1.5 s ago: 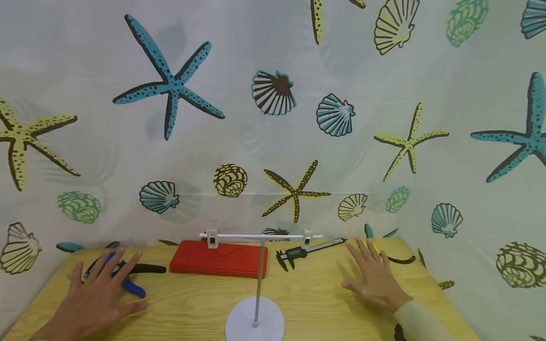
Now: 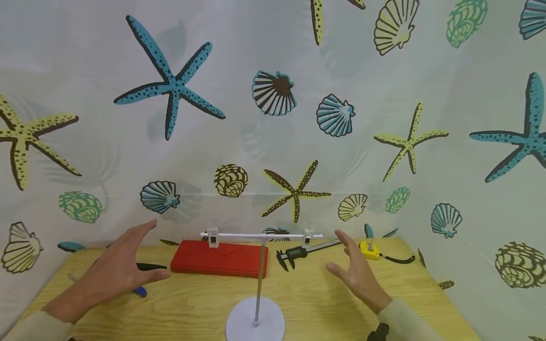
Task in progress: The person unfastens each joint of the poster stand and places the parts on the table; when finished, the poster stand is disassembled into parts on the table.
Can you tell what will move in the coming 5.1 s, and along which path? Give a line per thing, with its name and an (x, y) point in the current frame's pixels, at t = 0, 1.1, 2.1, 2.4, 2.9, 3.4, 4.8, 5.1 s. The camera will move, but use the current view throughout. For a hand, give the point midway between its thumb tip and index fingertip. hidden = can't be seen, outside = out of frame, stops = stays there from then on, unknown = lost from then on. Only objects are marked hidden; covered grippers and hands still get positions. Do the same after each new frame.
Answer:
left hand: (163, 237) (204, 212) (247, 226) (249, 231) stops
right hand: (311, 237) (288, 233) (258, 235) (251, 233) (245, 235) stops

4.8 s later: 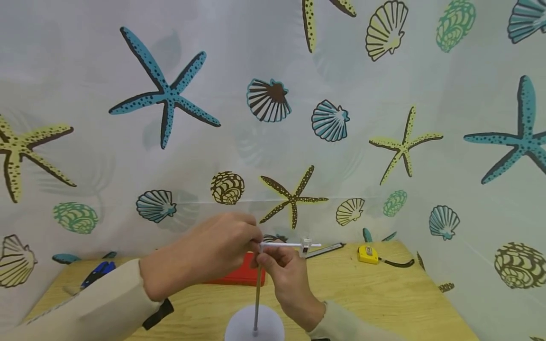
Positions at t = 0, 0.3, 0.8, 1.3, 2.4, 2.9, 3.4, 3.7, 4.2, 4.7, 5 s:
white crossbar with clips: (261, 244) (262, 243) (261, 244) (260, 242) (249, 237) (233, 246) (218, 268) (213, 281) (210, 295) (210, 310) (208, 318)
left hand: (243, 241) (244, 241) (243, 240) (244, 239) (237, 239) (224, 247) (210, 266) (206, 277) (203, 290) (203, 303) (201, 309)

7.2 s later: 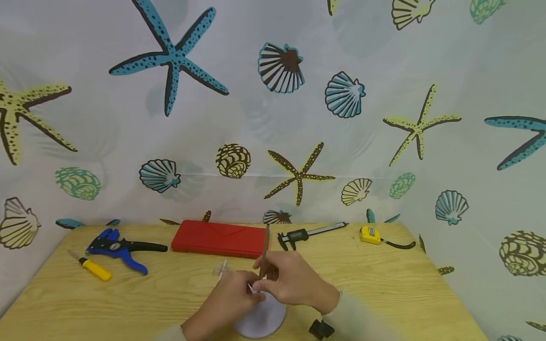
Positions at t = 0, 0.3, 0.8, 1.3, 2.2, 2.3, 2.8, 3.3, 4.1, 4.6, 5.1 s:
left hand: (251, 280) (248, 288) (247, 290) (249, 291) stops

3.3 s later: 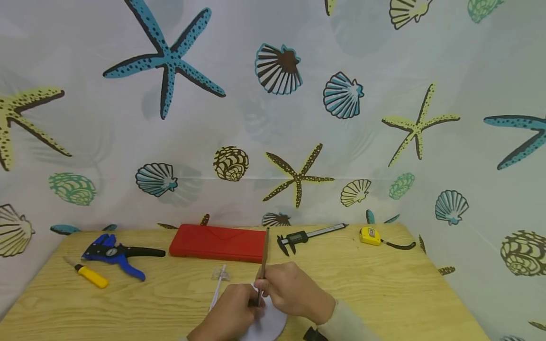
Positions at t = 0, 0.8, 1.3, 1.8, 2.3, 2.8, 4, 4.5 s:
thin metal rod: (263, 267) (263, 267) (263, 268) (262, 269) (263, 268) (264, 269) (293, 238) (299, 252)
right hand: (244, 274) (246, 274) (245, 274) (246, 273) (245, 271) (245, 272) (271, 239) (277, 251)

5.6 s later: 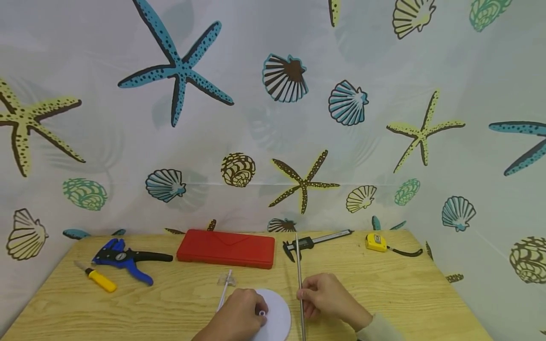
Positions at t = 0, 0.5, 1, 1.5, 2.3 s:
thin metal rod: (300, 288) (299, 298) (296, 302) stops
right hand: (282, 284) (280, 290) (280, 295) stops

